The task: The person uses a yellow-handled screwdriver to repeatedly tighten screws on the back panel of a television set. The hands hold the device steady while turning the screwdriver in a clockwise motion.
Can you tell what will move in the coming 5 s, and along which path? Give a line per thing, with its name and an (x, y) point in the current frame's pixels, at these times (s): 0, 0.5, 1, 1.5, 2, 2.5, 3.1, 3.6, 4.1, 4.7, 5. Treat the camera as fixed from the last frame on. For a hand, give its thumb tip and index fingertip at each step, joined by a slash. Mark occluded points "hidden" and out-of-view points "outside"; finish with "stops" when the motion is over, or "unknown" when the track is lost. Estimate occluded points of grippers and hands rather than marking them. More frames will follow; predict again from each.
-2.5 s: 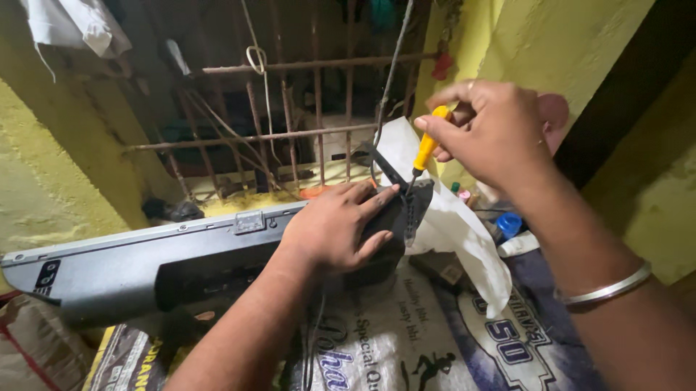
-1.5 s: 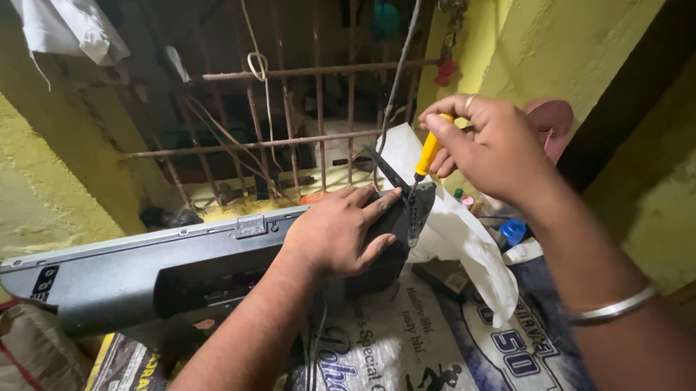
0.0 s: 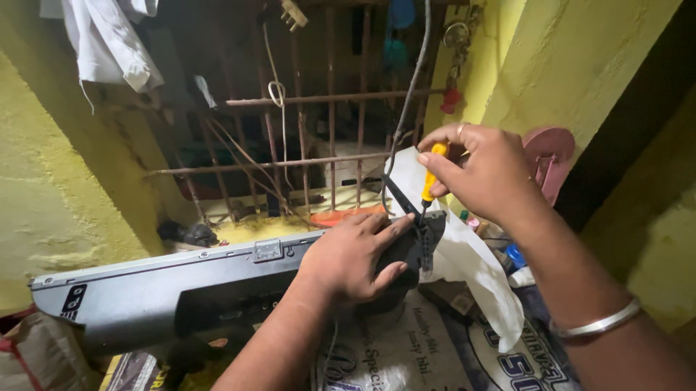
left hand: (402, 267)/(409, 213) (401, 266)/(405, 212) (401, 266)/(405, 212) (401, 267)/(407, 212) (400, 268)/(406, 215) (402, 268)/(407, 214) (404, 271)/(408, 216) (402, 271)/(406, 217) (402, 270)/(407, 215) (401, 266)/(404, 212) (402, 266)/(399, 202)
right hand: (424, 160)/(425, 145) (431, 164)/(442, 158) (430, 165)/(423, 159) (431, 165)/(432, 161) (431, 162)/(429, 157) (423, 159)/(423, 158) (418, 160)/(413, 152) (420, 159)/(428, 159) (429, 163)/(427, 148) (426, 171)/(437, 166) (424, 184)/(410, 161)

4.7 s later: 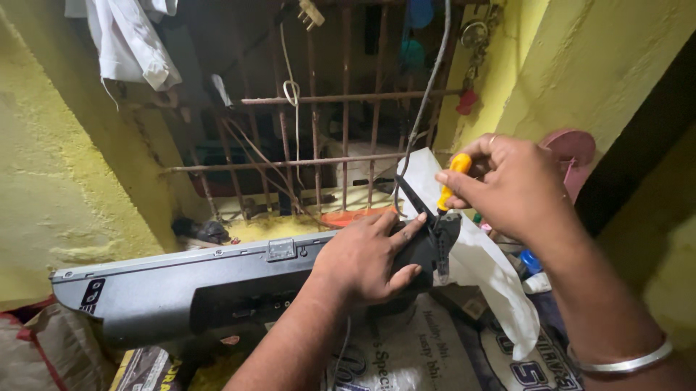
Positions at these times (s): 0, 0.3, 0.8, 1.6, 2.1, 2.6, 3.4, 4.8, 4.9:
right hand: (444, 174)/(455, 169) (442, 188)/(428, 164) (455, 170)/(482, 173) (458, 186)/(453, 170) (447, 166)/(449, 151) (448, 163)/(446, 155) (444, 162)/(443, 154) (447, 169)/(437, 147) (447, 170)/(437, 155)

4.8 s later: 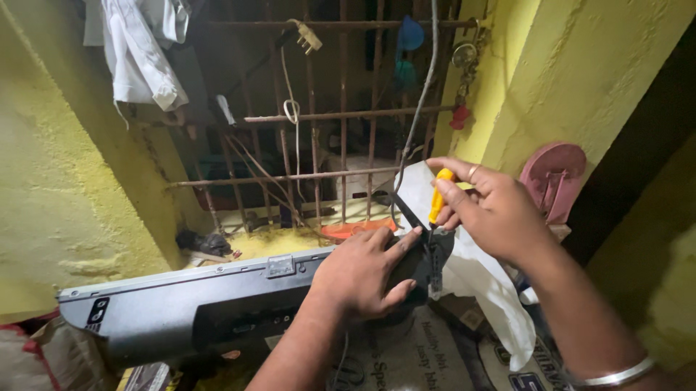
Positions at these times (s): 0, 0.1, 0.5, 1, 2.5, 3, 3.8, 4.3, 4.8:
right hand: (438, 187)/(428, 166) (438, 188)/(428, 173) (446, 181)/(459, 172) (451, 187)/(448, 166) (457, 183)/(450, 173) (450, 179)/(445, 162) (447, 185)/(437, 166) (446, 182)/(446, 156) (439, 182)/(448, 173)

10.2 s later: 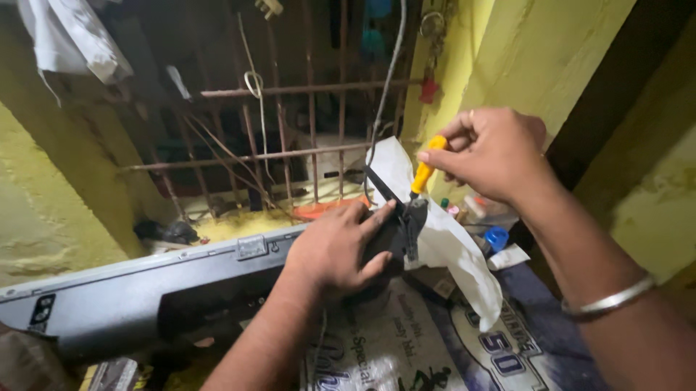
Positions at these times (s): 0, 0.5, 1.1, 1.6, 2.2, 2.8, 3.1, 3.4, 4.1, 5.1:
right hand: (429, 158)/(439, 144) (421, 153)/(411, 140) (418, 153)/(414, 142) (412, 150)/(427, 150) (418, 153)/(420, 146) (419, 148)/(409, 128) (419, 144)/(425, 140) (415, 146)/(415, 129) (412, 146)/(413, 128) (425, 147)/(415, 129)

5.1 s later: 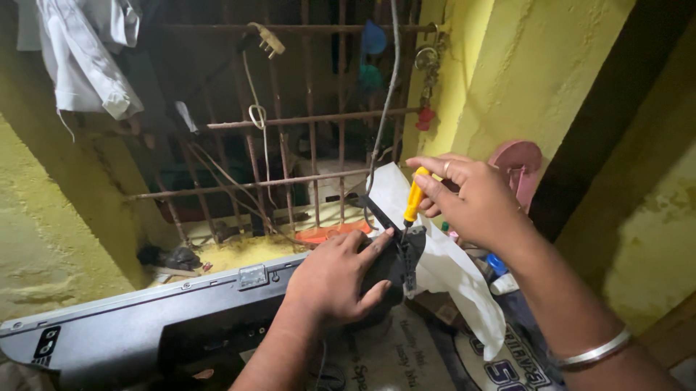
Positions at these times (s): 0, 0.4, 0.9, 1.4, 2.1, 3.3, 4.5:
right hand: (418, 179)/(409, 162) (415, 176)/(425, 167) (422, 182)/(413, 165) (412, 181)/(429, 180) (401, 183)/(407, 174) (415, 177)/(411, 163) (412, 183)/(409, 167)

